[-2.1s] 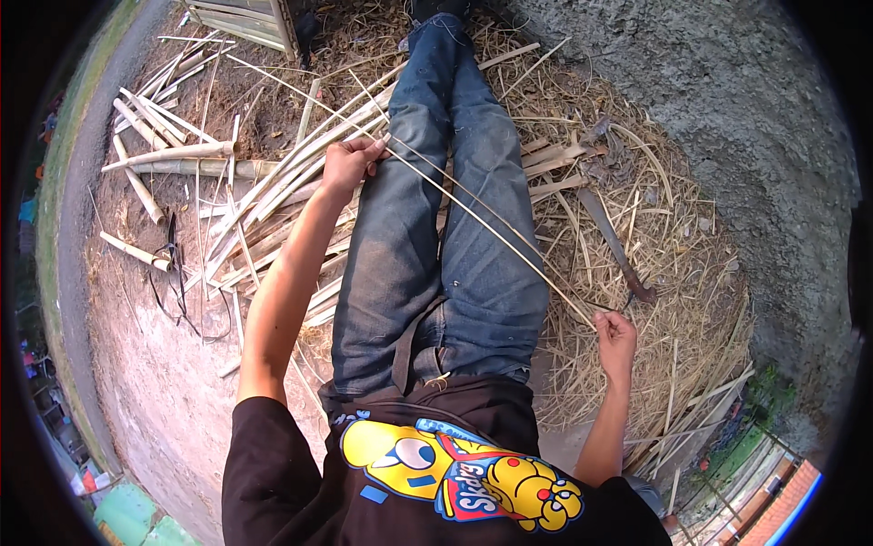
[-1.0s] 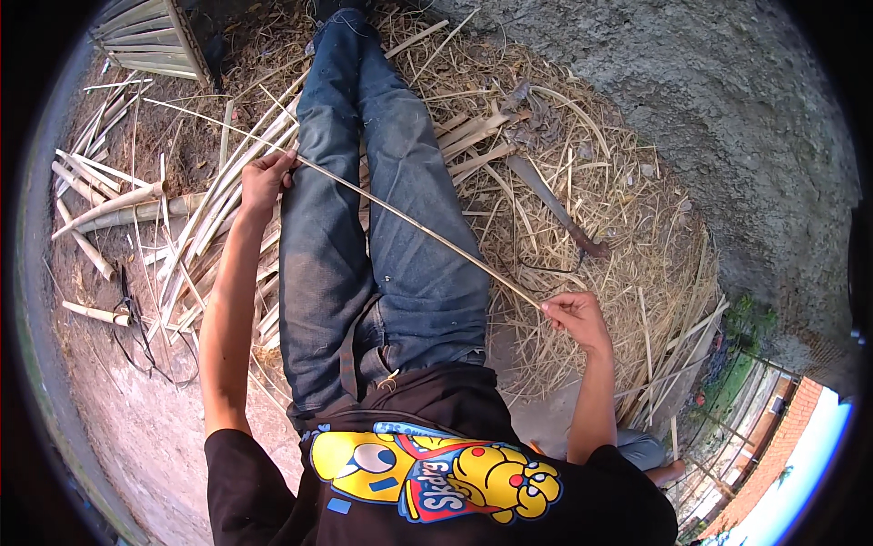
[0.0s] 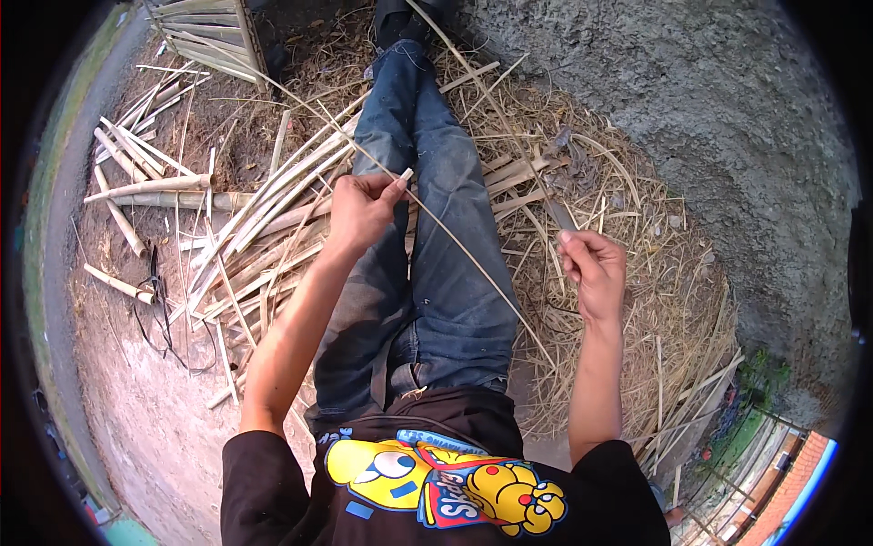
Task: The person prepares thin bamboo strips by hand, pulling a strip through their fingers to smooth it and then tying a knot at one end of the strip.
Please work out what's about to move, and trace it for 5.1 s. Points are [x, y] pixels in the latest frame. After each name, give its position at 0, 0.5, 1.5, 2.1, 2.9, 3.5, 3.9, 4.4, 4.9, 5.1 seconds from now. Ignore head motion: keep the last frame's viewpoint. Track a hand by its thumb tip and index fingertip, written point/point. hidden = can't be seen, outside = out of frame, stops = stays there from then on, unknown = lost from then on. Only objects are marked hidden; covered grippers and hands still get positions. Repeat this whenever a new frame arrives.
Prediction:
long thin bamboo strip: [408, 191] [435, 202] [441, 207] stops
flat bamboo slat: [307, 287] [312, 307] stops
shorter dark bamboo strip: [494, 106] [354, 110] [354, 119] [354, 124] [352, 120] [354, 124] stops
left hand: [405, 178]/[406, 191] [443, 205]/[438, 213] stops
right hand: [564, 235]/[559, 235] [442, 187]/[441, 198] [451, 200]/[449, 208] [450, 205]/[450, 217] stops

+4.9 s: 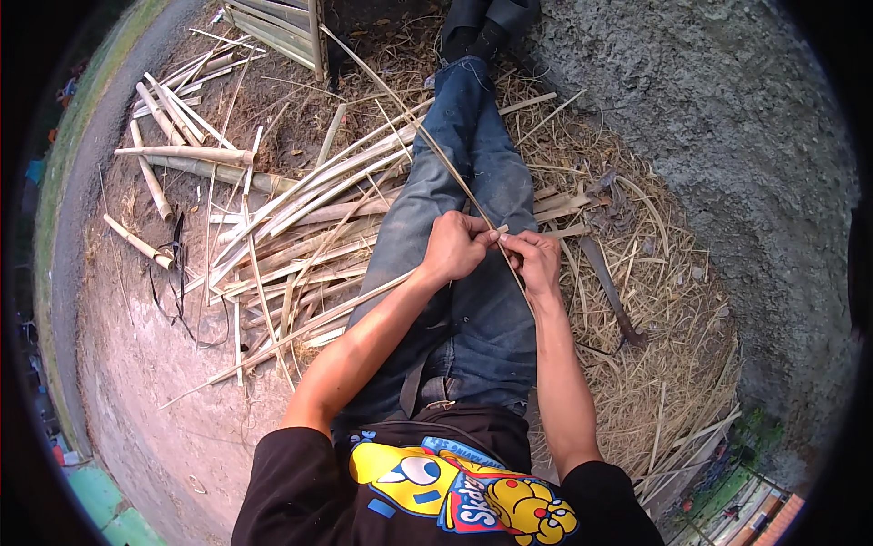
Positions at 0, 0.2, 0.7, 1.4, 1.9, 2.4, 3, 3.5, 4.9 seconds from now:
long thin bamboo strip: [495, 235] [495, 235] [494, 230] [494, 230] [438, 172] [419, 162] [420, 164] [418, 163] [440, 164]
flat bamboo slat: [346, 306] [346, 306] [350, 306] [348, 306] [296, 277] [269, 304] [266, 308] [248, 340] [290, 292]
shorter dark bamboo strip: [426, 134] [425, 135] [474, 124] [433, 125] [482, 215] [500, 246] [494, 267] [490, 269] [553, 254]
left hand: [493, 230]/[490, 237] [492, 229]/[491, 236] [492, 226]/[489, 232] [491, 225]/[490, 225] [440, 166]/[440, 173] [419, 153]/[419, 162] [419, 153]/[417, 165] [414, 153]/[412, 165] [439, 155]/[438, 168]
right hand: [506, 232]/[501, 244] [506, 232]/[502, 244] [506, 246]/[507, 243] [499, 238]/[502, 242] [571, 307]/[568, 306] [573, 370]/[571, 371] [571, 374]/[571, 377] [566, 376]/[564, 378] [670, 351]/[665, 351]

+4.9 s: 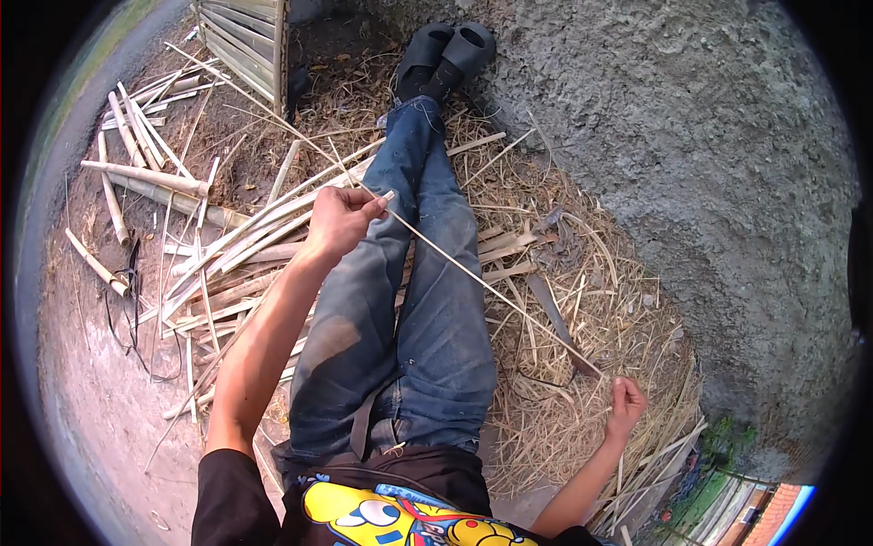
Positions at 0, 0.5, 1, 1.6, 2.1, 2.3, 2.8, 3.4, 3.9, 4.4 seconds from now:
long thin bamboo strip: [385, 207] [470, 277] [475, 295] [475, 296] [474, 295] [472, 295] [454, 273] [453, 278] [457, 289] [459, 291]
flat bamboo slat: [239, 332] [320, 355] [316, 352] [314, 352] [315, 350] [319, 347] [245, 395] [255, 394] [261, 374] [292, 356]
shorter dark bamboo strip: [498, 293] [414, 171] [423, 165] [429, 161] [426, 170] [422, 167] hidden hidden hidden hidden
forked black rubber strap: [545, 381] [545, 381] [545, 381] [545, 381] [545, 381] [545, 381] [545, 381] [545, 381] [560, 384] [705, 340]
left hand: [384, 199]/[382, 211] [469, 276]/[466, 283] [473, 289]/[468, 291] [474, 293]/[469, 293] [469, 293]/[465, 294] [467, 293]/[465, 294] [459, 271]/[455, 281] [456, 274]/[451, 286] [460, 285]/[454, 296] [465, 287]/[459, 297]
right hand: [622, 379]/[616, 379] [507, 295]/[503, 295] [488, 297]/[482, 302] [489, 298]/[483, 304] [485, 297]/[479, 303] [485, 296]/[479, 299] [513, 338]/[521, 327] [528, 355]/[530, 345] [540, 386]/[539, 381] [691, 355]/[689, 352]

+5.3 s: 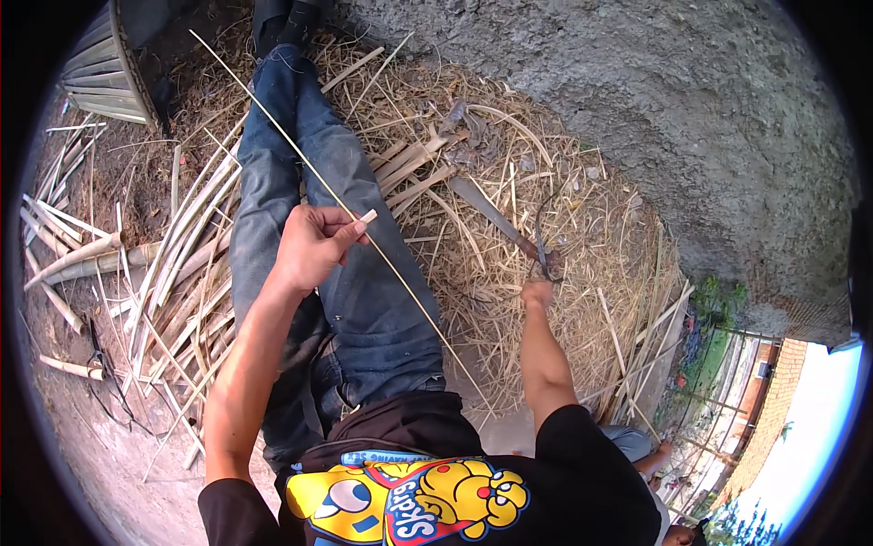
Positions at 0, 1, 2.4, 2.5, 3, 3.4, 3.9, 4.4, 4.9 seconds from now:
long thin bamboo strip: [362, 228] [372, 227] [375, 207] [372, 207] [381, 232] [369, 226] [374, 242] [370, 249] [355, 200]
flat bamboo slat: [229, 352] [225, 355] [233, 333] [230, 329] [233, 343] [228, 336] [232, 339] [225, 332] [225, 313]
short black rubber strap: hidden [409, 243] [380, 237] [369, 246] [379, 211] [376, 222] [402, 275] [372, 232] [375, 237]
left hand: [363, 221]/[362, 236] [373, 223]/[371, 218] [371, 202]/[367, 208] [366, 202]/[363, 207] [377, 231]/[374, 237] [364, 227]/[361, 233] [365, 239]/[361, 245] [362, 241]/[357, 247] [360, 213]/[355, 217]
right hand: [528, 276]/[530, 276] [401, 260]/[396, 253] [367, 267]/[387, 227] [364, 264]/[369, 252] [393, 192]/[397, 186] [371, 222]/[371, 226] [394, 260]/[398, 263] [372, 266]/[366, 253] [355, 255]/[360, 248]

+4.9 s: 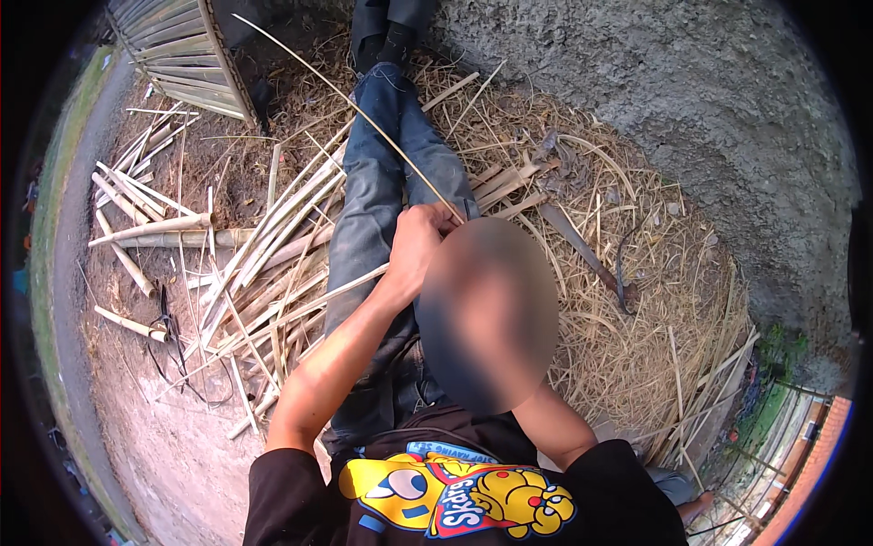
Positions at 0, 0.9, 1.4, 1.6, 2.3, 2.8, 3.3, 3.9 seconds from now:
long thin bamboo strip: [457, 216] [473, 280] [484, 274] [494, 285] [499, 284] [477, 254] stops
flat bamboo slat: [321, 300] [314, 318] [319, 322] [327, 327] [326, 327] [322, 316] [320, 322] [319, 323]
short black rubber strap: [472, 251] [479, 259] [492, 236] [489, 237] [446, 228] [409, 221] [496, 251] [493, 256]
left hand: [461, 227]/[456, 231] [469, 281]/[461, 287] [482, 273]/[474, 279] [492, 281]/[482, 288] [490, 274]/[491, 255] [470, 261]/[465, 254] stops
right hand: [454, 264]/[458, 258] [462, 244]/[468, 250] [431, 218]/[457, 223] [407, 176]/[425, 194] [459, 224]/[463, 223] [445, 246]/[450, 238] [522, 252]/[511, 270] [507, 260]/[502, 280]

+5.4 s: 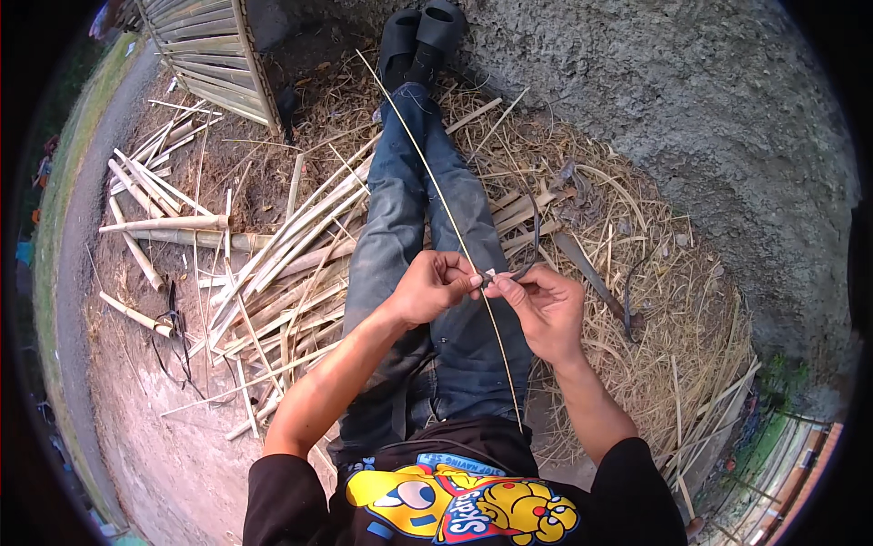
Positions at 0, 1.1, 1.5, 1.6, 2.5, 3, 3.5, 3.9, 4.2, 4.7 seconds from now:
long thin bamboo strip: [480, 280] [472, 267] [473, 265] [476, 265] [465, 279] [490, 291] [491, 292] [495, 294] [496, 293] [503, 293]
flat bamboo slat: [325, 351] [322, 343] [325, 339] [327, 339] [323, 338] [339, 344] [340, 344] [340, 345] [344, 344] [347, 339]
short black rubber strap: [533, 250] [484, 308] [495, 327] [500, 322] [507, 270] [465, 266] [453, 266] [458, 259] [463, 268] [462, 256]
left hand: [482, 277]/[476, 282] [476, 264]/[475, 270] [478, 264]/[477, 268] [479, 264]/[478, 270] [469, 277]/[465, 283] [484, 293]/[473, 299] [499, 286]/[485, 290] [499, 291]/[485, 300] [494, 295]/[480, 300] [509, 295]/[490, 298]
right hand: [504, 278]/[497, 278] [482, 292]/[458, 284] [479, 298]/[459, 292] [485, 293]/[470, 293] [554, 254]/[535, 257] [436, 234]/[443, 242] [412, 233]/[433, 241] [496, 259]/[493, 244] [498, 283]/[490, 270] [525, 274]/[518, 264]

